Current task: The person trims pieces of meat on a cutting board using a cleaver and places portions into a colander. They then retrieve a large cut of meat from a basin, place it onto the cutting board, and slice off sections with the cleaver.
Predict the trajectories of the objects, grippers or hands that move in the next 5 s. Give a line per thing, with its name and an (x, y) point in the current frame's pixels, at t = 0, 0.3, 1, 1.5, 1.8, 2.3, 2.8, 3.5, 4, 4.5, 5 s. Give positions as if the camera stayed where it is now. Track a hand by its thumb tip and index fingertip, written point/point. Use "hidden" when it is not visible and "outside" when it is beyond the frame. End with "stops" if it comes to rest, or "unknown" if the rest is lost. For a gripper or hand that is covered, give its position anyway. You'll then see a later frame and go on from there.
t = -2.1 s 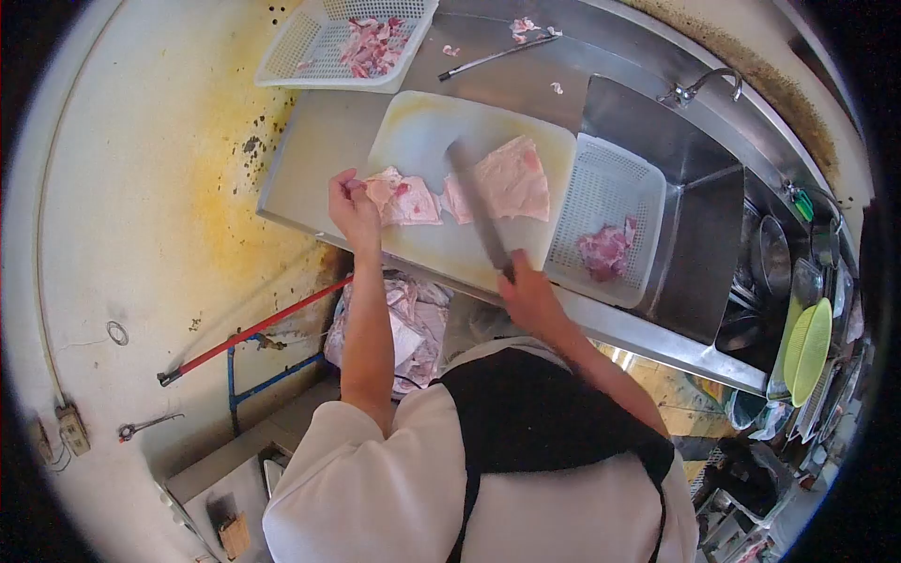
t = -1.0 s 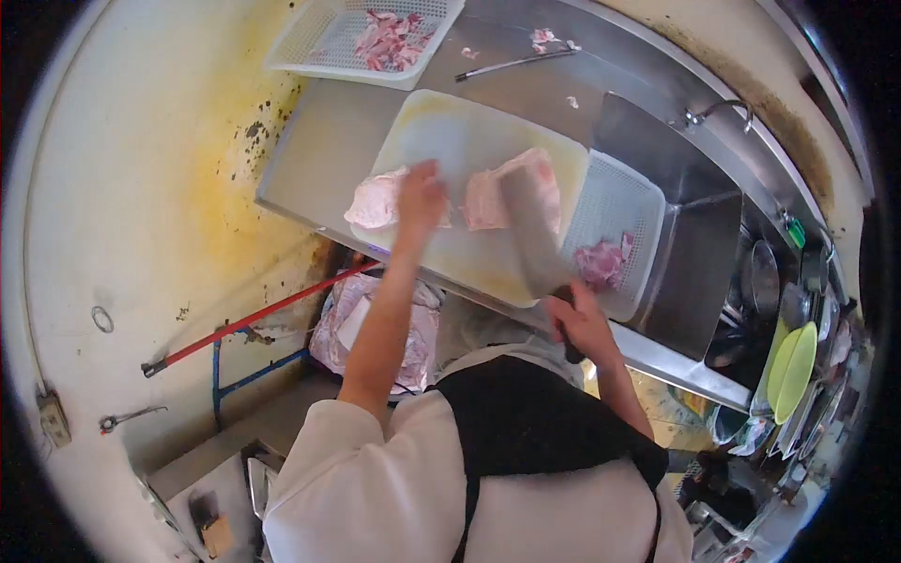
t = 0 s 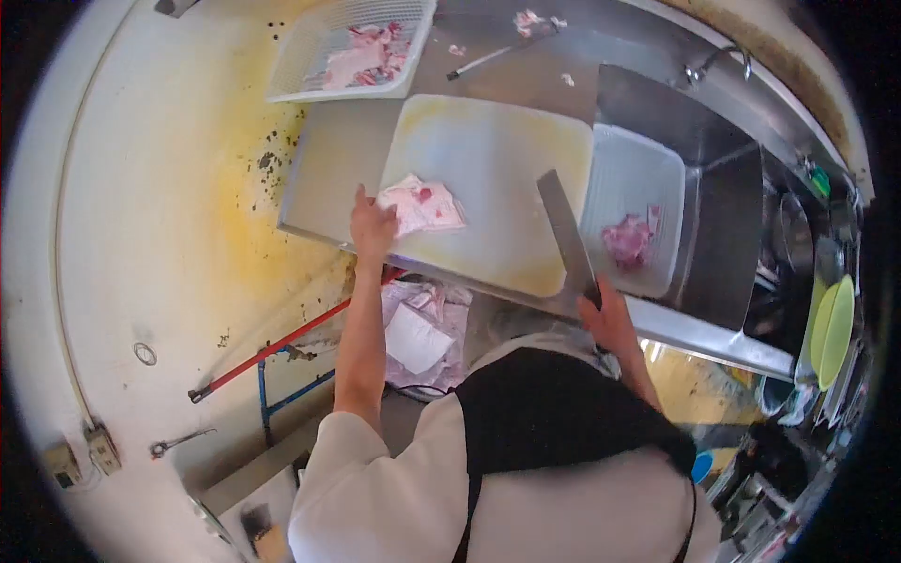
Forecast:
cleaver with dark handle: (567, 236) (569, 236) (614, 214) (565, 156) (569, 241) (545, 162) (571, 227) (569, 260) (490, 165) (576, 293) (625, 289)
pork fat piece with red spots: (420, 205) (446, 219) (631, 182) (585, 187) (562, 171) (546, 174) (534, 188) (516, 184) (523, 178) (528, 185) (528, 185)
small fat trimming: hidden hidden hidden hidden hidden hidden hidden hidden hidden (420, 170) (533, 21)
left hand: (396, 208)/(363, 190) (428, 202)/(416, 185) (552, 175)/(549, 169) (537, 188)/(543, 181) (522, 189)/(527, 183) (514, 190)/(521, 185) (503, 180)/(494, 169) (474, 186)/(468, 169) (498, 210)/(492, 200) (418, 154)/(425, 153) (494, 176)/(470, 187)
right hand: (584, 300)/(587, 292) (587, 287)/(590, 278) (616, 258)/(613, 261) (571, 201)/(576, 202) (587, 292)/(590, 284) (558, 210)/(566, 210) (585, 288)/(590, 279) (590, 316)/(600, 302) (524, 217)/(528, 205) (599, 351)/(612, 337) (629, 343)/(637, 338)

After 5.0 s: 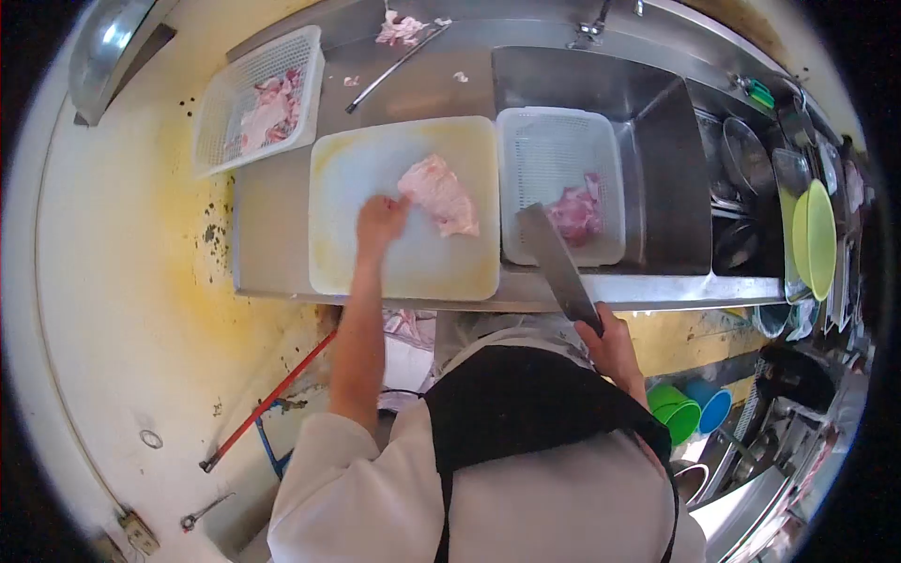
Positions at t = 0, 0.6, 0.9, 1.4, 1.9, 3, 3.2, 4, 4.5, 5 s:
cleaver with dark handle: (560, 270) (547, 217) (495, 245) (437, 258) (386, 260) (366, 273) (428, 297) (418, 254) (425, 213) (421, 231)
pork fat piece with red spots: (441, 194) (415, 183) (411, 213) stops
left hand: (407, 195)/(390, 212) (400, 179)/(409, 184) (387, 225)/(383, 243) (367, 249)/(366, 257) (370, 263)/(368, 257) (355, 288)/(354, 288) (341, 278)/(339, 280) (387, 294)/(378, 289) (369, 230)/(356, 216) (391, 248)/(381, 239)
right hand: (578, 323)/(588, 315) (565, 274)/(570, 270) (530, 294)/(537, 279) (479, 298)/(484, 279) (423, 298)/(433, 283) (411, 305)/(416, 290) (472, 327)/(479, 307) (455, 305)/(466, 292) (448, 270)/(455, 256) (456, 278)/(466, 263)

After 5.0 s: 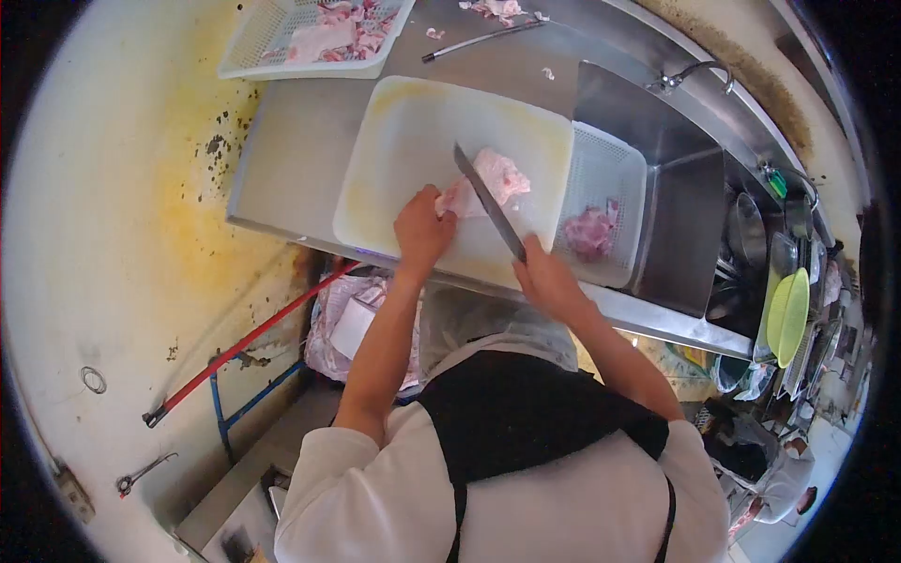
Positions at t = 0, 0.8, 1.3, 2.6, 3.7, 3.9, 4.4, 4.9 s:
cleaver with dark handle: (491, 205) (566, 242) (491, 249) (391, 397) (410, 324) (422, 312) (420, 324) (455, 356)
pork fat piece with red spots: (486, 184) (455, 104) hidden hidden hidden hidden hidden hidden
large slab of pork ribs: (355, 327) (355, 327) (355, 327) (355, 327) (363, 335) (364, 334) (355, 340) (357, 407)
left hand: (446, 214)/(438, 201) (465, 83)/(462, 71) (306, 217)/(301, 210) (408, 425)/(406, 422) (378, 351)/(381, 346) (380, 349)/(384, 344) (367, 357)/(366, 352) (359, 410)/(356, 406)
right hand: (516, 263)/(528, 251) (570, 303)/(572, 296) (529, 299)/(531, 285) (424, 414)/(429, 409) (427, 337)/(432, 333) (439, 327)/(444, 323) (439, 341)/(444, 335) (482, 380)/(487, 369)

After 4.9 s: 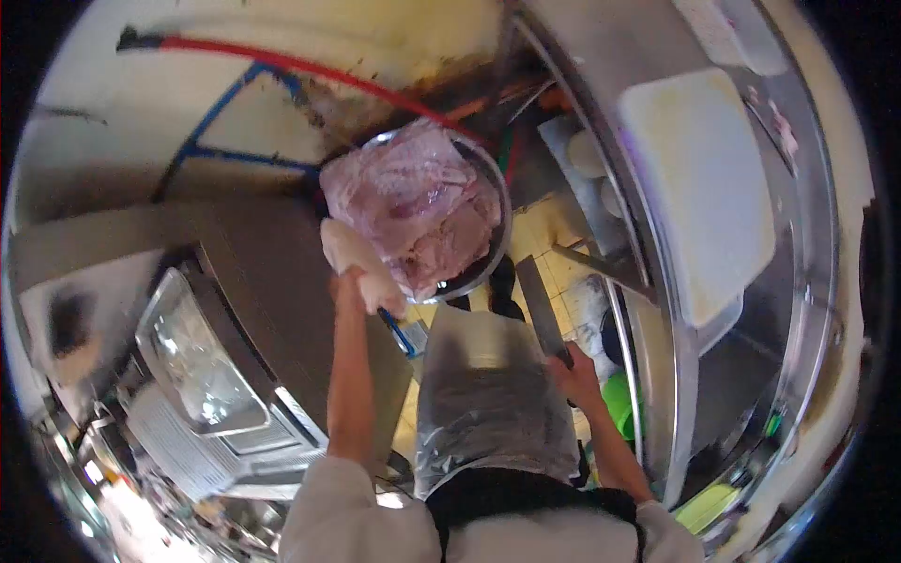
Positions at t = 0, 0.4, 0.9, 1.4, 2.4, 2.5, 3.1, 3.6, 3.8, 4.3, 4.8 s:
cleaver with dark handle: (542, 312) (586, 368) (730, 377) (762, 340) (762, 289) (764, 283) (769, 270) (768, 242) (753, 245) (772, 280) (762, 236)
large slab of pork ribs: (362, 265) (436, 255) (787, 180) (779, 207) (805, 216) stops
left hand: (361, 271)/(357, 262) (396, 222)/(404, 202) (726, 219)/(746, 208) (717, 241)/(730, 228) (776, 219)/(777, 214) (777, 217)/(777, 212) (766, 187)/(764, 182) (781, 176)/(779, 176) (793, 166)/(791, 169) (783, 207)/(785, 201) (753, 204)/(755, 200)
right hand: (551, 361)/(558, 353) (573, 429)/(582, 418) (699, 417)/(702, 407) (735, 379)/(735, 370) (743, 332)/(735, 335) (744, 326)/(735, 329) (753, 301)/(741, 298) (752, 272)/(740, 268) (738, 279)/(725, 272) (752, 314)/(742, 314) (742, 276)/(732, 275)

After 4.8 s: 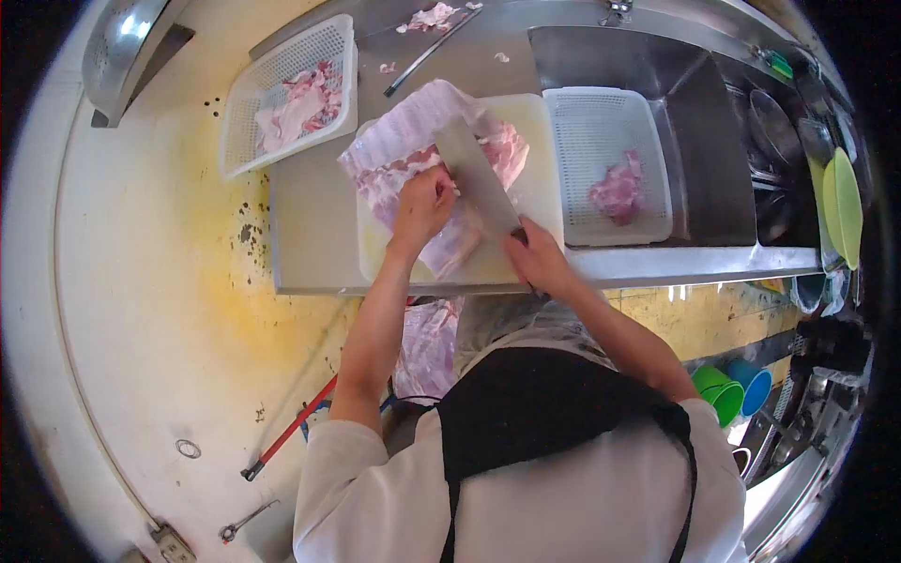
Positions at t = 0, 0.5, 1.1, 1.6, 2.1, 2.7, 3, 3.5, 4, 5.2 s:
cleaver with dark handle: (480, 186) (482, 174) (499, 234) (564, 209) (547, 242) (614, 211) (569, 211) (531, 188) (571, 233) (511, 225)
large slab of pork ribs: (429, 172) (429, 172) (429, 172) (429, 172) (455, 166) (468, 162) (463, 168) stops
left hand: (449, 190)/(445, 188) (444, 191)/(439, 183) (398, 183)/(399, 181) (427, 77)/(410, 70) (432, 68)/(422, 82) (508, 213)/(503, 186) (492, 217)/(492, 204) (489, 221)/(485, 213) (491, 208)/(476, 208) (422, 195)/(421, 209)
right hand: (503, 239)/(508, 238) (503, 226)/(511, 229) (535, 283)/(535, 278) (576, 272)/(577, 271) (578, 291)/(582, 282) (652, 265)/(654, 257) (620, 255)/(622, 238) (586, 217)/(583, 204) (613, 271)/(609, 262) (539, 282)/(549, 274)

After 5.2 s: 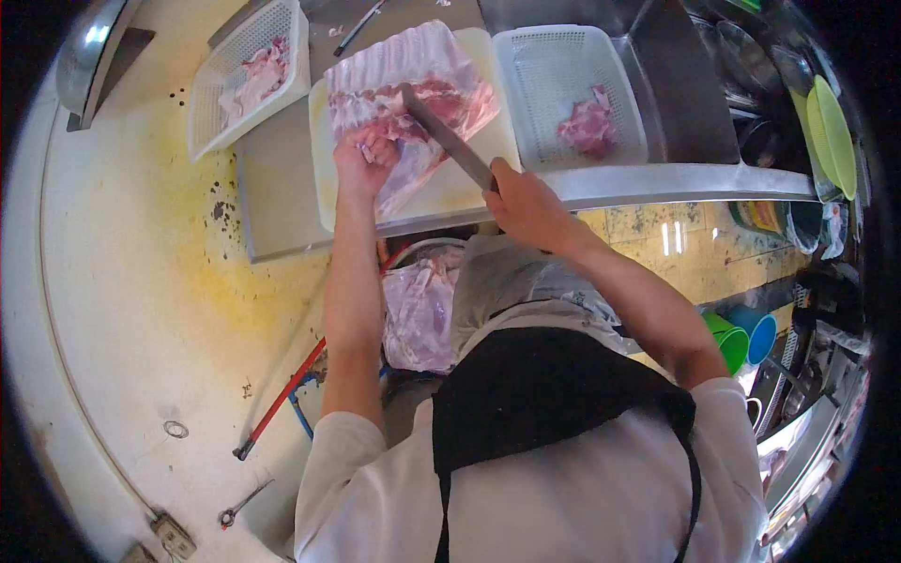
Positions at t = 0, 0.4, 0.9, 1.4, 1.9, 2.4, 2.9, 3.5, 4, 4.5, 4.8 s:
cleaver with dark handle: (450, 141) (486, 165) (456, 213) (454, 194) (451, 138) (437, 128) (430, 129) (443, 194) (420, 191) (412, 179) (387, 130)
left hand: (364, 130)/(364, 143) (415, 134)/(394, 121) (389, 127)/(395, 128) (367, 135)/(376, 131) (394, 142)/(392, 134) (378, 149)/(382, 133) (365, 164)/(366, 150) (331, 145)/(330, 139) (302, 149)/(302, 144) (300, 167)/(300, 163) (349, 154)/(341, 132)
right hand: (490, 197)/(501, 189) (514, 220)/(519, 218) (477, 260)/(485, 261) (477, 240)/(484, 236) (495, 189)/(502, 178) (484, 174)/(486, 158) (475, 167)/(478, 157) (478, 228)/(478, 218) (448, 229)/(461, 231) (446, 216)/(453, 213) (427, 168)/(435, 162)

